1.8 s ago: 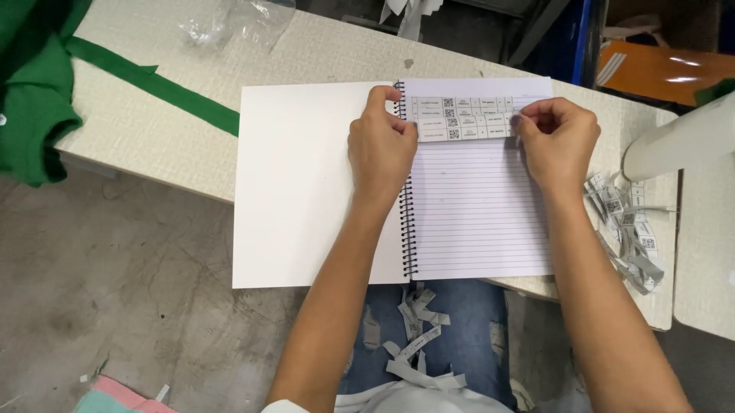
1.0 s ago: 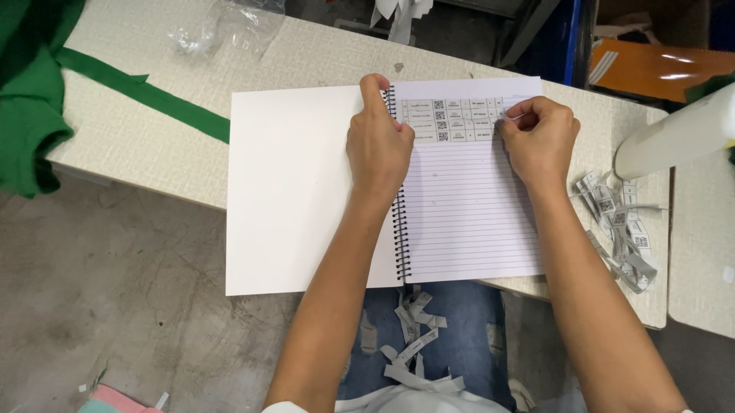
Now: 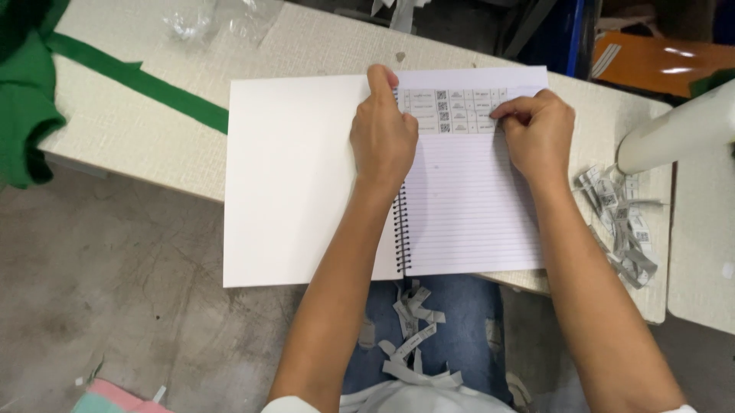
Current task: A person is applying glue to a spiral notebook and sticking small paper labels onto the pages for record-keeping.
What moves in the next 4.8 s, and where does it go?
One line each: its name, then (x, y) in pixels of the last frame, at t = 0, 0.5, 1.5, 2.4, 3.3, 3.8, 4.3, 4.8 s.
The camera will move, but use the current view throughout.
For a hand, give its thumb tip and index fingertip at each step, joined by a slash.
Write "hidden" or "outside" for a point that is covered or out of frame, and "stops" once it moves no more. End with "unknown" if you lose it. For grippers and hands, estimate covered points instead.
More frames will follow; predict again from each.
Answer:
paper label strip with QR code: (456, 128) (453, 124) (458, 123) (470, 126) hidden hidden hidden hidden
paper label strip with QR code: hidden hidden hidden hidden (391, 330) (419, 310) (419, 318) (437, 309)
left hand: (395, 119)/(393, 91) (424, 141)/(442, 124) (421, 136)/(429, 107) (375, 343)/(402, 328) (371, 341)/(387, 323) (409, 314)/(420, 307) (407, 300)/(421, 297) (390, 302)/(397, 294)
right hand: (514, 118)/(493, 111) (463, 145)/(443, 127) (521, 140)/(498, 109) (426, 339)/(409, 329) (401, 347)/(404, 332) (427, 326)/(412, 329) (427, 331)/(412, 340) (444, 324)/(438, 329)

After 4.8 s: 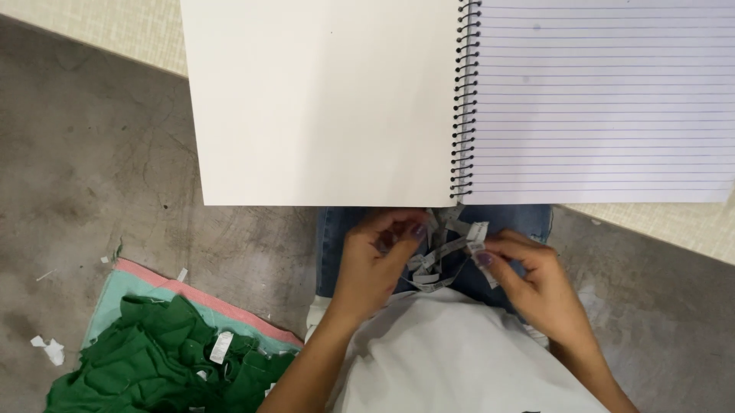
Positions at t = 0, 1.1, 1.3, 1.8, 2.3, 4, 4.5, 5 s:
paper label strip with QR code: (478, 241) hidden hidden (491, 251) stops
paper label strip with QR code: hidden (421, 278) (433, 280) (485, 299) (487, 306) (420, 260) stops
left hand: (418, 229)/(428, 218) (397, 284)/(395, 292) (401, 279)/(409, 281) (397, 286)/(423, 303) (414, 295)/(412, 323) (508, 125)/(522, 55) outside outside
right hand: (480, 255)/(472, 258) (444, 280)/(448, 283) (465, 280)/(456, 278) (543, 302)/(546, 292) (562, 288)/(585, 309) outside unknown

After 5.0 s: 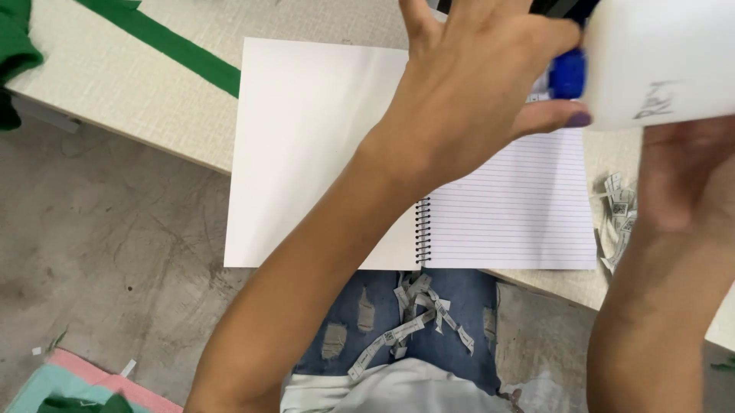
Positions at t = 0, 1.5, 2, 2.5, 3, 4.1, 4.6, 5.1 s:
white glue bottle with blue cap: (655, 63) (528, 71) (527, 67) (507, 92) (494, 67) (585, 83) (629, 95) (649, 96)
left hand: (582, 113)/(553, 70) (439, 181)/(415, 112) (442, 184)/(420, 113) (415, 199)/(405, 129) (429, 190)/(411, 120) (442, 184)/(421, 115) stops
right hand: (729, 116)/(730, 75) (503, 96)/(540, 42) (500, 98)/(534, 67) (497, 115)/(522, 57) (469, 102)/(495, 68) (546, 106)/(587, 62) (600, 96)/(624, 83) (619, 92)/(646, 84)

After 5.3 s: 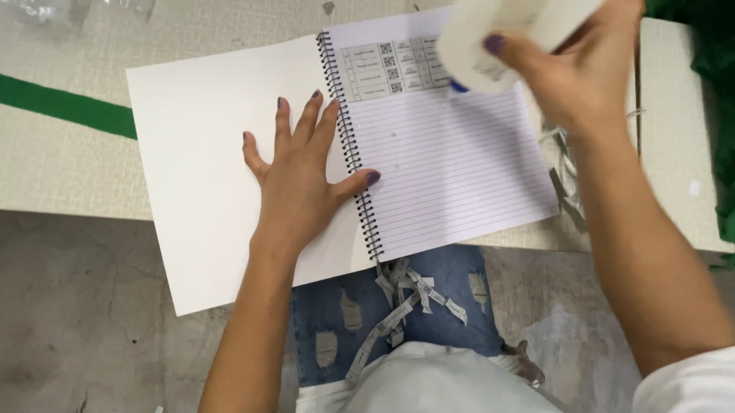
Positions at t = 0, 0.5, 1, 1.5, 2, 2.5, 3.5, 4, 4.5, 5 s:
white glue bottle with blue cap: (511, 34) (470, 38) (418, 46) (514, 41) (399, 63) (571, 44) (548, 41) (411, 53) (540, 41) (387, 56)
right hand: (482, 37)/(518, 1) (448, 43)/outside (394, 48)/(413, 29) (491, 43)/(546, 5) (379, 87)/(400, 48) (532, 52)/(564, 34) (512, 41)/(552, 45) (384, 68)/(401, 43) (502, 48)/(528, 38) (364, 82)/(384, 48)

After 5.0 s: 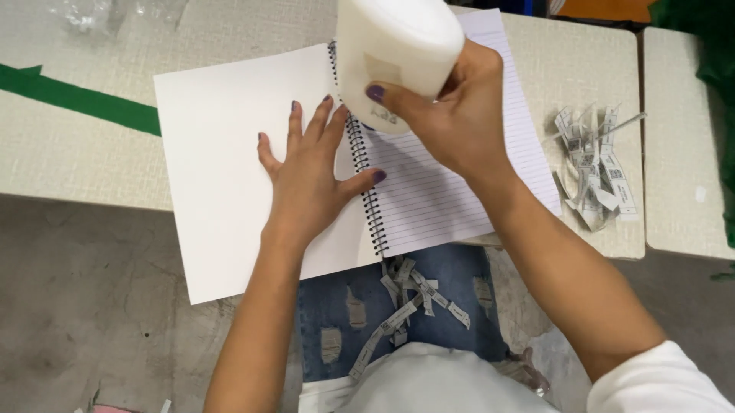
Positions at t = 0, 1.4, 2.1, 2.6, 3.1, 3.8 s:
left hand: (383, 173)/(346, 107) (361, 307)/(369, 309) (387, 310)/(383, 312) (373, 380)/(370, 359) (409, 305)/(403, 305) (409, 311)/(404, 315)

